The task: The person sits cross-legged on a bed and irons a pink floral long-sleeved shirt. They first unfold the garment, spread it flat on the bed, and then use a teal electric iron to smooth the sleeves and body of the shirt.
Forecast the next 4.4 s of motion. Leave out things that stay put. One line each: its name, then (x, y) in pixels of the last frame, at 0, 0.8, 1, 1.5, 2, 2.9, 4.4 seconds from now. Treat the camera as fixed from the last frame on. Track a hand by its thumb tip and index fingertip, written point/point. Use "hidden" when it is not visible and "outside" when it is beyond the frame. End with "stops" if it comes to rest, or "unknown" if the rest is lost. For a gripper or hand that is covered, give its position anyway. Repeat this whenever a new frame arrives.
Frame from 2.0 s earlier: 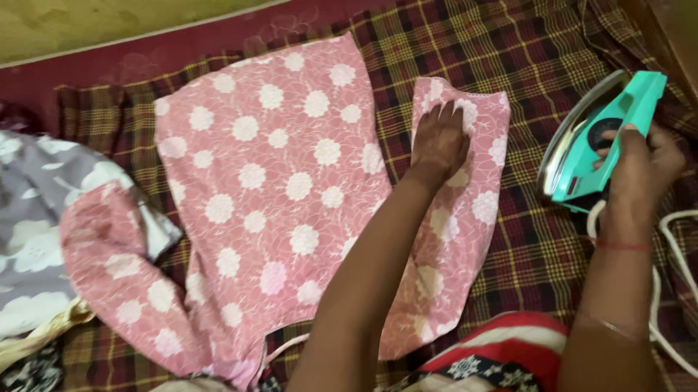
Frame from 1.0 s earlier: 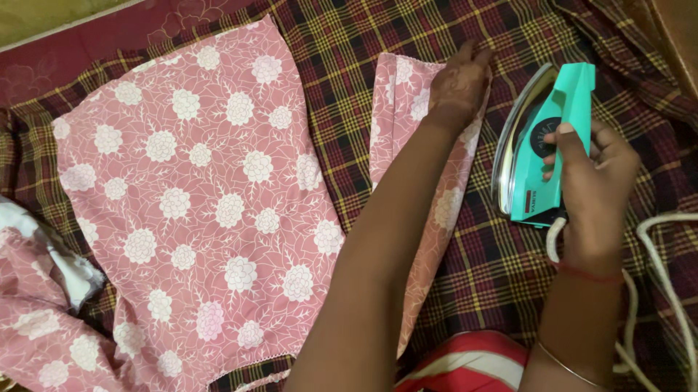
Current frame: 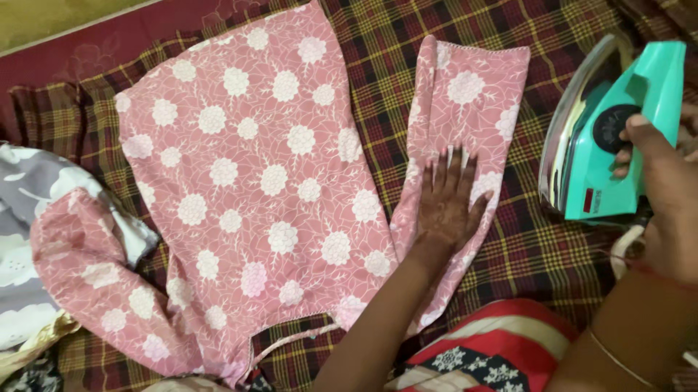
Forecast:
teal electric iron: (611, 133) (460, 183) (380, 222) (296, 289) (249, 314) (263, 270) (326, 252)
left hand: (489, 190)/(473, 150) (438, 309)/(409, 270) (426, 335)/(409, 297) (267, 370)/(239, 338) (279, 359)/(253, 324) (296, 356)/(269, 326) (239, 313)/(191, 297)
right hand: (633, 121)/(653, 108) (466, 177)/(488, 156) (382, 218)/(397, 197) (286, 284)/(300, 256) (232, 317)/(256, 285) (259, 262)/(273, 251) (328, 239)/(345, 257)

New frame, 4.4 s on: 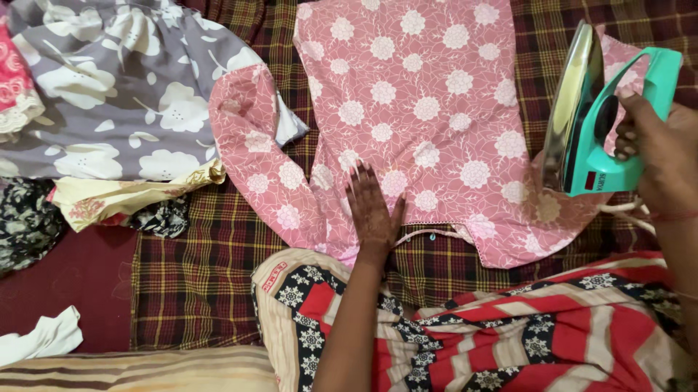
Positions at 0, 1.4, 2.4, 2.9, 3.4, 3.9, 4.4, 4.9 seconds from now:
teal electric iron: (605, 114) outside (620, 132) (554, 160) (587, 110) (533, 110) (571, 86) outside
left hand: (407, 194)/(368, 167) (531, 273)/(524, 253) (490, 230)/(480, 195) (525, 261)/(532, 223) (528, 249)/(532, 218) (496, 196)/(485, 164) (481, 161)/(457, 135) (464, 164)/(450, 134)
right hand: (625, 98)/(630, 119) outside (629, 128)/(632, 97) (565, 151)/(551, 123) (597, 99)/(599, 68) (544, 100)/(544, 72) (587, 75)/(584, 64) outside

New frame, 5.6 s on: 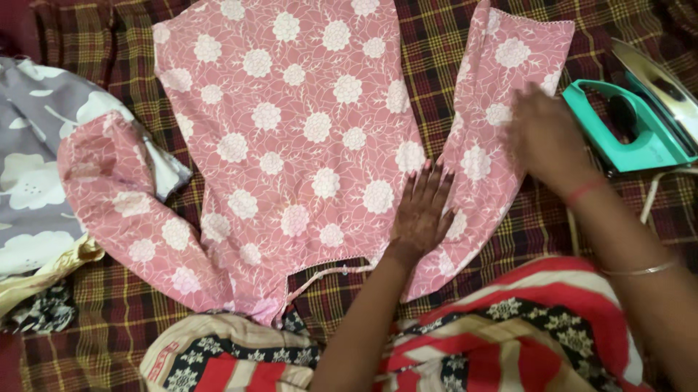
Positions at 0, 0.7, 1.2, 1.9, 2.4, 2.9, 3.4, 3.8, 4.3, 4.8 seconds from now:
pink floral long-sleeved shirt: (294, 131) (294, 131) (294, 131) (294, 131) (294, 131) (299, 136) (308, 126) (308, 125) (315, 129) (328, 139)
left hand: (456, 205)/(450, 168) (453, 208)/(444, 169) (372, 190)/(350, 161) (272, 219)/(241, 196) (264, 218)/(241, 196) (208, 209)/(193, 208) (205, 192)/(196, 190) (189, 152)/(187, 156) (180, 95)/(173, 99) (191, 55)/(173, 68)
right hand: (511, 126)/(519, 95) (469, 54)/(490, 19) (401, 140)/(409, 104) (312, 221)/(302, 191) (297, 231)/(308, 197) (391, 154)/(415, 138) (407, 112)/(421, 114) (406, 83)/(416, 90) (401, 43)/(412, 45) (380, 15)/(403, 10)

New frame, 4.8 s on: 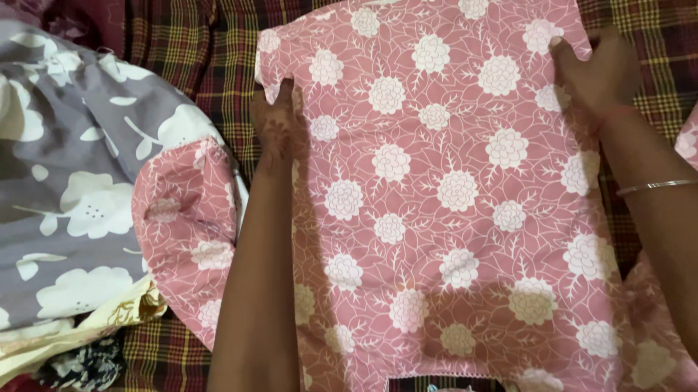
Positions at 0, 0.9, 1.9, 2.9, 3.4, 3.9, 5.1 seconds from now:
pink floral long-sleeved shirt: (434, 187) (433, 191) (413, 183) (413, 183) (413, 183) (418, 198) (371, 264)
left hand: (289, 79)/(263, 89) (263, 80)/(270, 37) (408, 252)/(395, 215) (369, 353)/(355, 310) (222, 311)/(206, 310) (198, 294)/(202, 284) (73, 350)/(6, 349)
right hand: (557, 47)/(593, 42) (574, 27)/(569, 10) (418, 267)/(414, 223) (416, 351)/(413, 330) (362, 362)/(367, 320) (349, 361)/(354, 329) (281, 386)/(274, 338)

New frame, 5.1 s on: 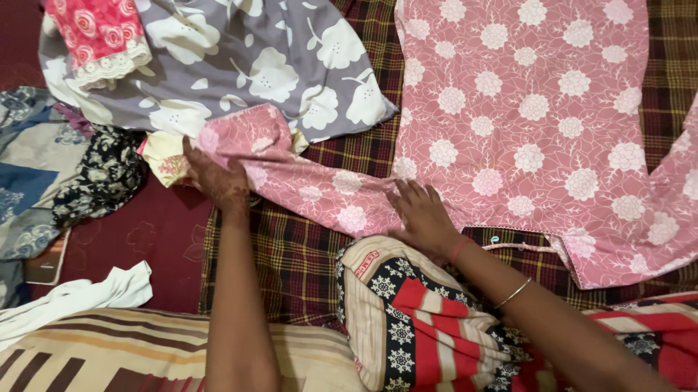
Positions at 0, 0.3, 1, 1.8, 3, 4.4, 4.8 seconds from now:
left hand: (229, 163)/(187, 142) (271, 114)/(240, 86) (242, 31)/(231, 39) (304, 92)/(269, 72) (417, 186)/(411, 157) (479, 202)/(475, 171) (482, 225)/(471, 190)
right hand: (389, 227)/(390, 190) (385, 197)/(390, 159) (390, 194)/(410, 151) (390, 189)/(409, 150) (426, 188)/(433, 158) (503, 215)/(518, 182) (534, 234)/(540, 206)

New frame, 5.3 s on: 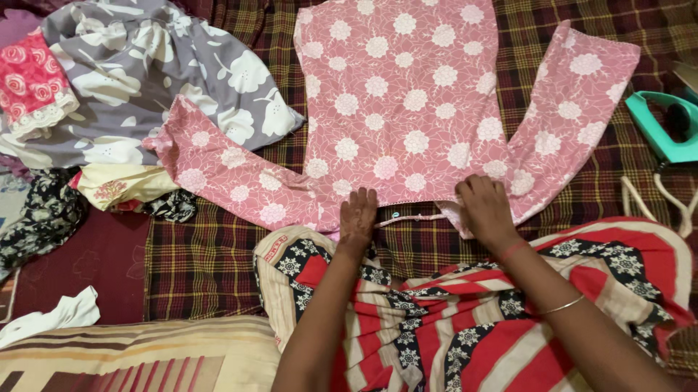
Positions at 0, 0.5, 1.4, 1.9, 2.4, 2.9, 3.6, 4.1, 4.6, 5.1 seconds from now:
left hand: (365, 210)/(369, 192) (410, 221)/(404, 212) (447, 220)/(442, 212) (450, 214)/(443, 208) (449, 220)/(446, 217) (445, 228)/(443, 219) (433, 230)/(432, 217) (396, 226)/(397, 214) (392, 224)/(396, 218) (394, 229)/(399, 221)
right hand: (452, 203)/(460, 194) (479, 231)/(483, 222) (465, 223)/(472, 210) (458, 217)/(466, 201) (461, 218)/(468, 200) (457, 226)/(460, 218) (456, 223)/(451, 210) (447, 229)/(450, 216) (424, 224)/(428, 211) (427, 212)/(428, 202)

